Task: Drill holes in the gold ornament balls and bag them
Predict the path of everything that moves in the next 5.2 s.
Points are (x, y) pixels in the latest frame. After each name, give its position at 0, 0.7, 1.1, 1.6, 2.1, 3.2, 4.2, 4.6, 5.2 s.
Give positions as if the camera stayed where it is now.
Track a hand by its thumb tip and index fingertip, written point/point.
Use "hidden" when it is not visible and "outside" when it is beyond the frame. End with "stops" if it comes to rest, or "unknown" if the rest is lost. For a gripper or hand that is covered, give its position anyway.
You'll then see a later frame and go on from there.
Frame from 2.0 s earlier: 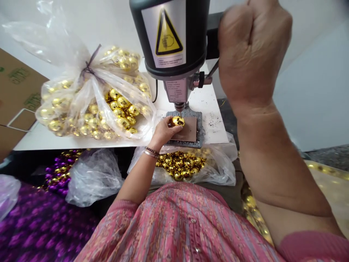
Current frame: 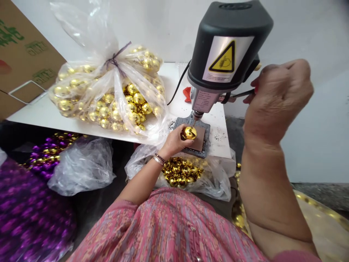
drill press feed lever with red grip: (246, 93) (244, 95) (243, 95) (243, 92) (243, 96) (248, 91) (234, 111) (241, 98) (247, 97)
gold ornament ball: hidden hidden (145, 114) (169, 138) (184, 130) (192, 130) (193, 131) (191, 131) hidden
left hand: (192, 141)/(190, 132) (137, 117)/(135, 115) (146, 122)/(142, 111) (170, 135)/(170, 131) (189, 133)/(186, 130) (194, 138)/(193, 125) (194, 139)/(195, 127) (194, 139)/(192, 129) (141, 123)/(142, 125)

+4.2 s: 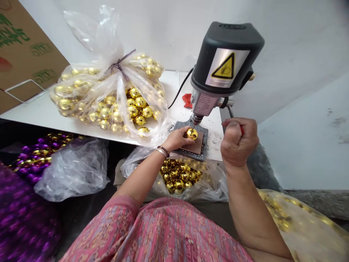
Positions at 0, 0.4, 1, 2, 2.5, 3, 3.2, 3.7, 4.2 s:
drill press feed lever with red grip: (232, 115) (238, 103) (243, 103) (247, 86) (244, 87) (244, 88) (245, 96) (235, 116) (229, 119)
gold ornament ball: (143, 132) (143, 132) (143, 133) (176, 133) (186, 132) (191, 135) stops
left hand: (193, 143)/(193, 132) (193, 142)/(191, 133) (141, 126)/(141, 128) (179, 131)/(177, 126) (190, 136)/(187, 132) (192, 142)/(192, 129) stops
right hand: (230, 125)/(222, 125) (254, 94)/(238, 105) (262, 86)/(238, 99) (262, 47)/(249, 64) (269, 44)/(253, 64) (267, 48)/(252, 65) (262, 66)/(256, 86) (233, 118)/(231, 123) (229, 126)/(223, 127)

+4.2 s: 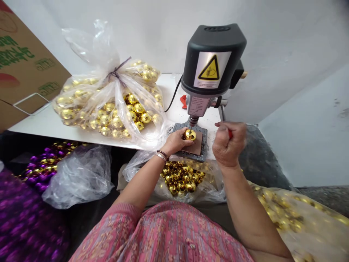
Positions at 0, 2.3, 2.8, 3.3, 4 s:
drill press feed lever with red grip: (224, 119) (236, 87) hidden hidden (228, 115)
gold ornament ball: hidden (182, 133) (187, 135) (190, 136) (190, 136)
left hand: (192, 143)/(191, 132) (186, 136)/(185, 132) (188, 142)/(187, 130) (191, 143)/(190, 129) (190, 144)/(189, 129)
right hand: (224, 126)/(219, 127) (252, 43)/(241, 65) unknown

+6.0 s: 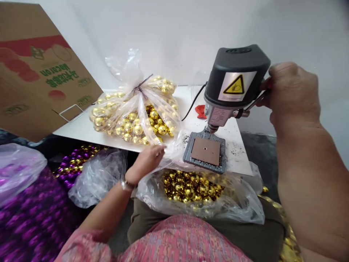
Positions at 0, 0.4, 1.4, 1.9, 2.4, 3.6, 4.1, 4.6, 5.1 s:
drill press feed lever with red grip: (258, 98) (256, 100) (257, 100) hidden hidden (254, 122) (251, 126) (257, 106) (257, 108)
gold ornament ball: hidden hidden (176, 138) (199, 139) (204, 142) (207, 145) (207, 145) (205, 145) hidden
left hand: (163, 152)/(167, 150) (164, 134)/(163, 131) (174, 134)/(178, 135) (204, 144)/(201, 137) (206, 149)/(205, 137) (208, 153)/(208, 137) (209, 153)/(208, 136) (208, 155)/(206, 141) (172, 141)/(175, 135)

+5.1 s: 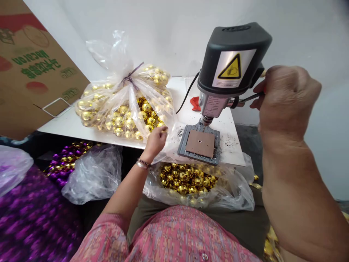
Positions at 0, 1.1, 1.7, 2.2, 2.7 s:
drill press feed lever with red grip: (253, 97) hidden (256, 84) (255, 85) hidden
gold ornament ball: hidden (173, 150) (190, 135) (198, 135) (201, 137)
left hand: (166, 134)/(169, 129) (174, 151)/(174, 145) (196, 138)/(192, 134) (201, 141)/(198, 131) (202, 145)/(200, 129)

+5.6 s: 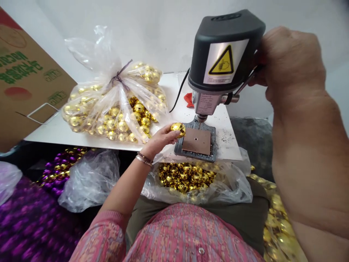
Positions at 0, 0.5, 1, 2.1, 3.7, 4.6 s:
drill press feed lever with red grip: (248, 80) (247, 79) (247, 79) (240, 113) (246, 95) (250, 83)
gold ornament ball: (178, 130) (192, 131) (197, 134) (197, 134) hidden hidden
left hand: (180, 132)/(181, 129) (197, 137)/(195, 131) (200, 142)/(199, 134) (201, 142)/(199, 133) (150, 130)/(144, 130) (172, 130)/(171, 129)
right hand: (253, 46)/(246, 57) (261, 36)/(253, 49) (261, 36)/(255, 47) (239, 118)/(235, 120) (264, 71)/(257, 86) (261, 48)/(255, 64)

